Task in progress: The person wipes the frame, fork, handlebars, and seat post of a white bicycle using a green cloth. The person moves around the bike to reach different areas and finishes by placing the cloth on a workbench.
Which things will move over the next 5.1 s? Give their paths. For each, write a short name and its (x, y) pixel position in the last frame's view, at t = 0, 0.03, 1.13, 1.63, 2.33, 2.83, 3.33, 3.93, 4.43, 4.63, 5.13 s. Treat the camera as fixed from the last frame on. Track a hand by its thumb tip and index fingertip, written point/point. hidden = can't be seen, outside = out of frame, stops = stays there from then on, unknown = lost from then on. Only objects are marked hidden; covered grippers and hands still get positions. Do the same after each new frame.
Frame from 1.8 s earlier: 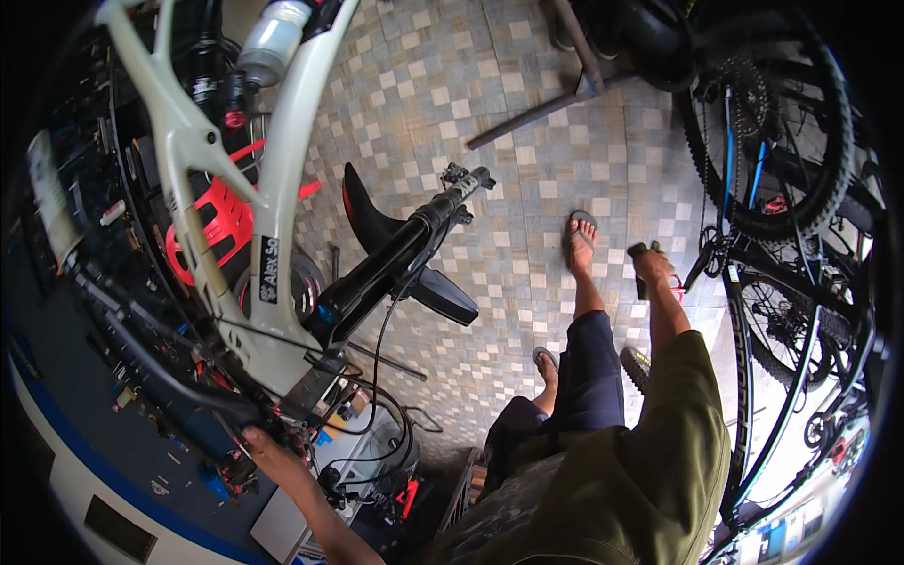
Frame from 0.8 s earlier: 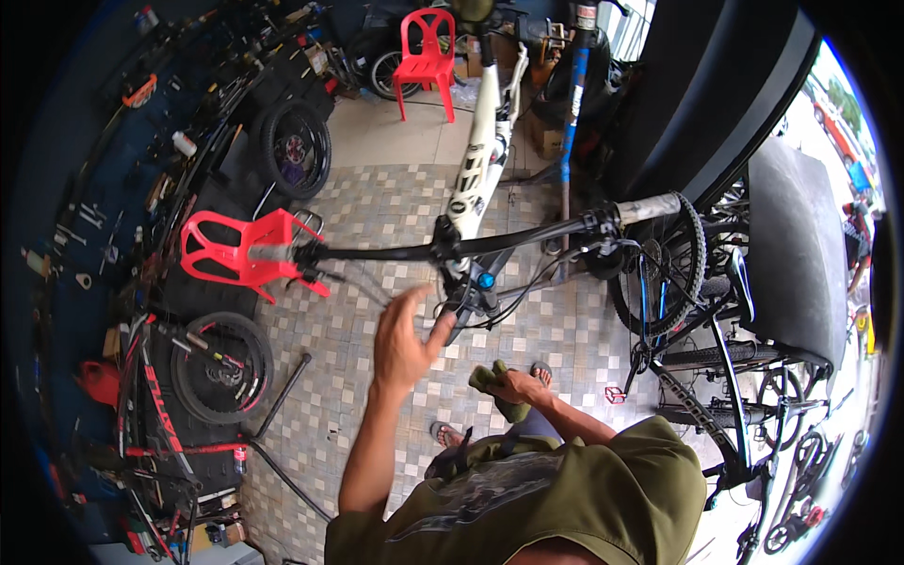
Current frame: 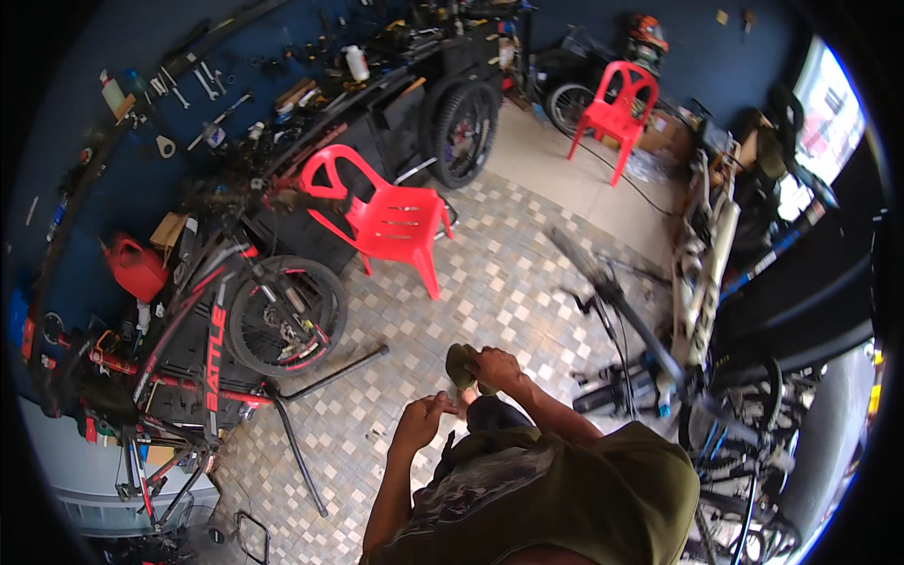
green cloth: (463, 366) (461, 356) (493, 126) (500, 84) (506, 58) (483, 31) (467, 45) (384, 27) (379, 42) stops
left hand: (442, 393)/(451, 408) (443, 385)/(448, 398) (433, 182)/(429, 186) (451, 121)/(443, 123) (485, 85)/(478, 86) (485, 44)/(472, 45) (462, 45)/(456, 51) (387, 24)/(375, 27) (386, 45)/(368, 47) (399, 38)/(384, 38) (420, 45)/(406, 44)
right hand: (465, 368)/(471, 359) (464, 359)/(470, 351) (503, 115)/(510, 119) (507, 82)/(510, 84) (512, 55)/(514, 57) (487, 26)/(485, 28) (487, 32)/(480, 34) (484, 35)/(477, 38) (475, 32)/(470, 34) (458, 27)/(454, 29) (421, 40)/(416, 37)

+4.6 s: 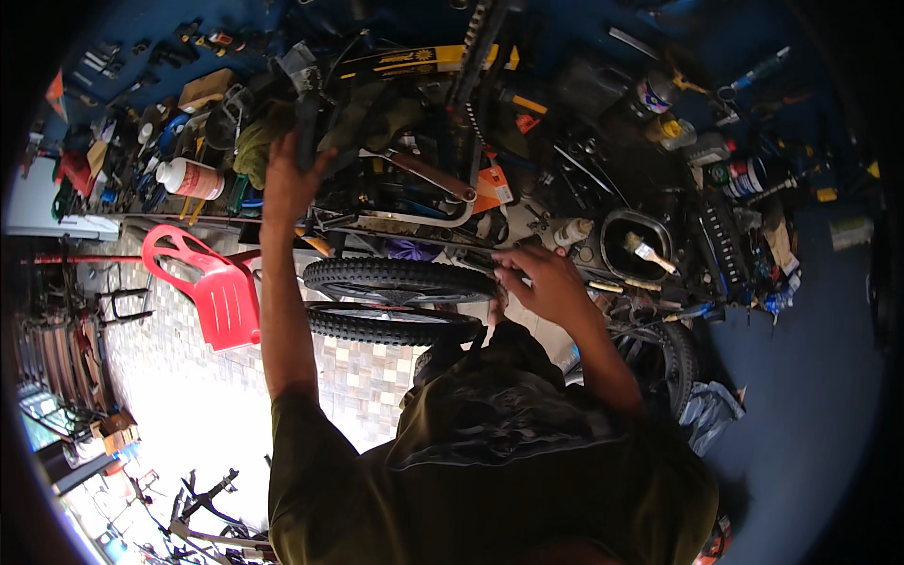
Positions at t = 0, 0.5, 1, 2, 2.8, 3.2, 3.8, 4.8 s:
brown-handled metal tool: (428, 174) (402, 161) (420, 86) hidden (474, 149) stops
dark olive rag: (373, 113) (373, 113) (388, 65) (462, 85) (454, 79) (470, 70) hidden hidden
shiny purple-labelled can: hidden hidden (335, 149) (336, 121) (330, 119) (330, 119) (312, 108) (315, 100)
left hand: (331, 151)/(302, 123) (370, 203)/(326, 183) (362, 196)/(322, 173) (332, 143)/(318, 132) (385, 191)/(364, 154) (358, 170)/(346, 152) (347, 141)/(332, 130) (377, 154)/(353, 139)
right hand: (503, 273)/(502, 257) (422, 178)/(424, 156) (425, 112)/(433, 100) (456, 129)/(460, 107) (444, 86)/(464, 88) (464, 81)/(480, 83) (465, 92)/(480, 76) (457, 90)/(472, 74)

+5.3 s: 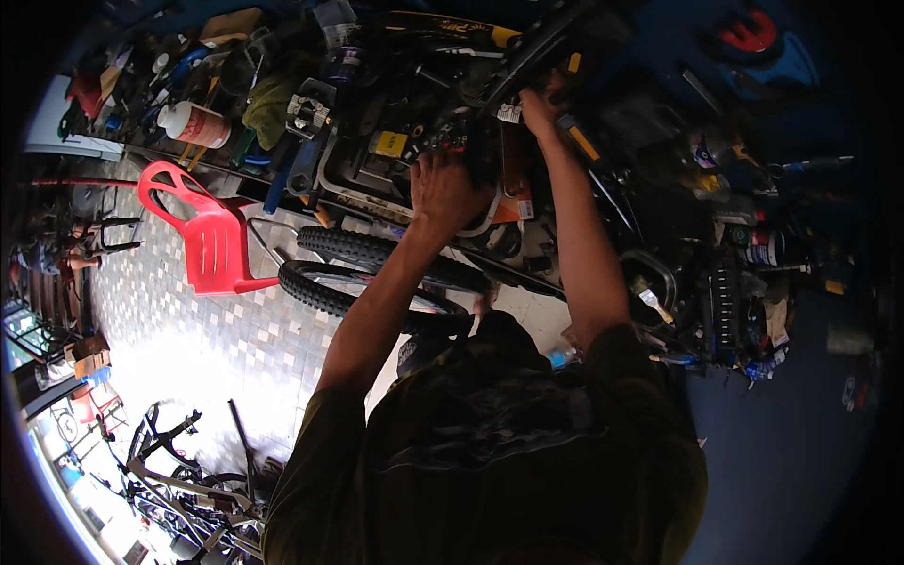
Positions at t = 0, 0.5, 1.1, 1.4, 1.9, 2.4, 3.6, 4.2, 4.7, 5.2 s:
left hand: (490, 181)/(455, 157) (388, 130)/(379, 104) (452, 194)/(463, 171) (412, 149)/(413, 137) (390, 149)/(394, 131) (384, 186)/(398, 176) (464, 145)/(482, 121) (480, 144)/(469, 125) (459, 125)/(441, 112) (409, 129)/(403, 116)
right hand: (509, 72)/(522, 66) (512, 70)/(521, 69) (515, 68)/(530, 64) (514, 71)/(530, 67) (512, 72)/(530, 68) (509, 74)/(524, 64) (530, 55)/(544, 43) (523, 62)/(529, 64) (540, 58)/(551, 53) (533, 74)/(545, 54)

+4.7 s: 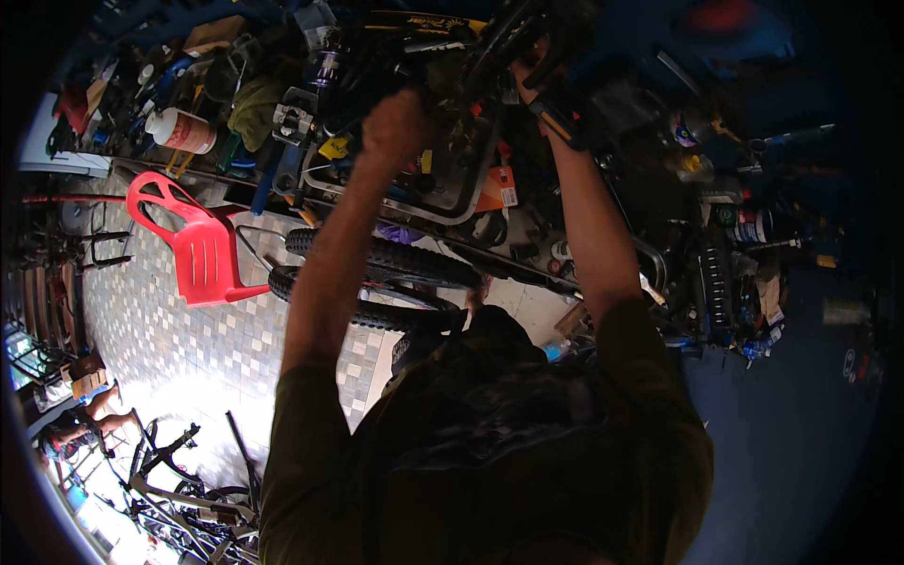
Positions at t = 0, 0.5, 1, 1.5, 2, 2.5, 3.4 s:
left hand: (433, 118)/(414, 107) (383, 124)/(376, 112) (413, 136)/(404, 115) (437, 95)/(424, 74) (296, 75)/(263, 59) (492, 105)/(479, 87) (392, 109)/(381, 84)
right hand: (508, 47)/(519, 41) (502, 63)/(513, 44) (479, 69)/(502, 55) (519, 82)/(538, 68) (500, 109)/(522, 98) (579, 149)/(597, 145) (497, 231)/(526, 212)

